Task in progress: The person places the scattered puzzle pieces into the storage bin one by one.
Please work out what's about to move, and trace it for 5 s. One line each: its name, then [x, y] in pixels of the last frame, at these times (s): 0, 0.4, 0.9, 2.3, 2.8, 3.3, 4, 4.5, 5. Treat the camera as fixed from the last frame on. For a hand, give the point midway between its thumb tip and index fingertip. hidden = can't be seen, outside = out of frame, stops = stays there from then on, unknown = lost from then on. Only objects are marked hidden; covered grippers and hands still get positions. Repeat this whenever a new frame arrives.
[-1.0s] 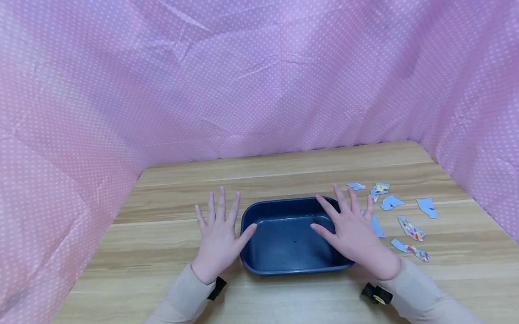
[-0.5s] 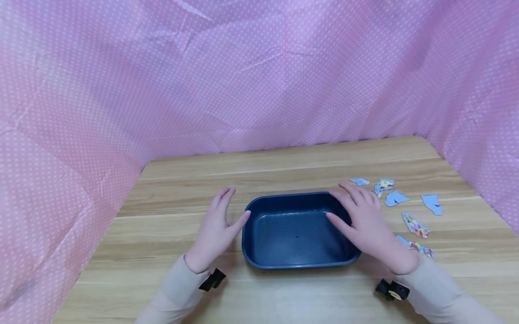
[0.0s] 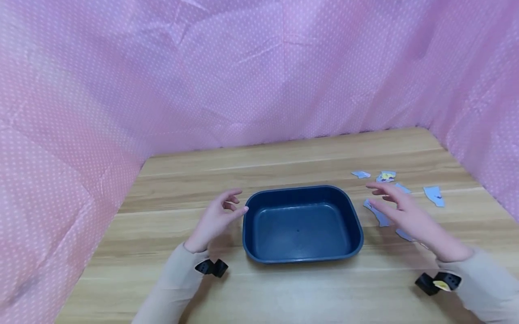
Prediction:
narrow blue puzzle piece with floral end: [407, 237] [407, 237] [407, 237] [410, 239] [407, 239] [396, 225] [367, 193] [317, 183] [281, 190]
right hand: [369, 195] [393, 215] [406, 233] [406, 238] [402, 238] [391, 221] [363, 186] [315, 174] [279, 181]

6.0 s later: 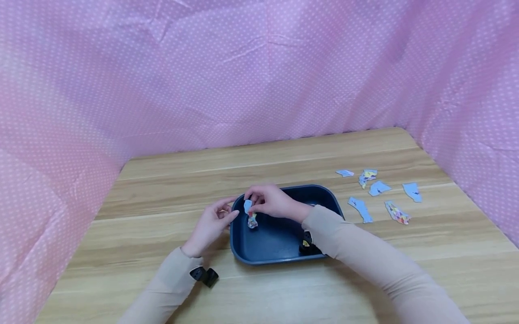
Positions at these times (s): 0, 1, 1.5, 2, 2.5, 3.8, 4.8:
narrow blue puzzle piece with floral end: [251, 214] [251, 223] stops
right hand: [244, 208] [245, 219] [245, 219] [247, 219] [246, 215] [286, 168] [351, 189]

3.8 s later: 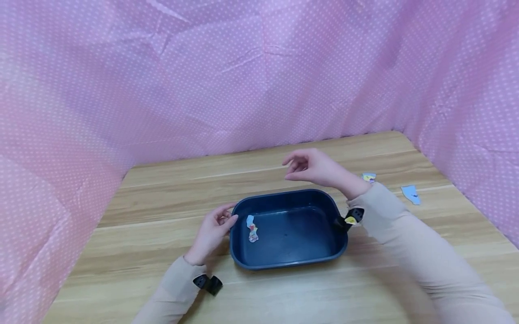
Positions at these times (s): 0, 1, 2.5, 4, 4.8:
right hand: [284, 172] [349, 193] [354, 208] stops

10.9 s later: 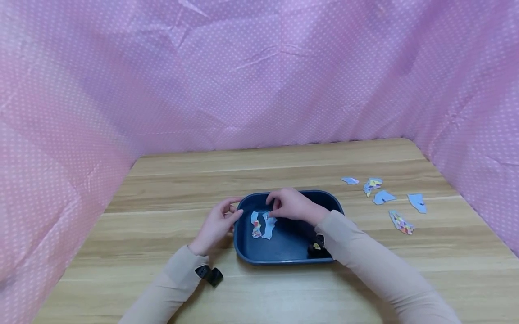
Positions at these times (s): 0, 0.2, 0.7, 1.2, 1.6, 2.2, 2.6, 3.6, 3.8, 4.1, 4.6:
right hand: [265, 212] [264, 206] [279, 184] [330, 179] [372, 192] [393, 212] [396, 220] stops

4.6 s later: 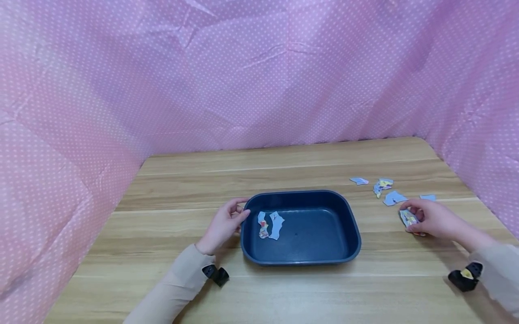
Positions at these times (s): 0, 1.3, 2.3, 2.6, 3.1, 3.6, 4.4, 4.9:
wide colorful floral puzzle piece: [410, 221] [387, 202] [332, 181] [312, 185] [290, 197] [285, 207] [288, 218] [295, 222]
right hand: [405, 224] [383, 198] [327, 173] [309, 178] [284, 189] [278, 201] [280, 213] [285, 218]

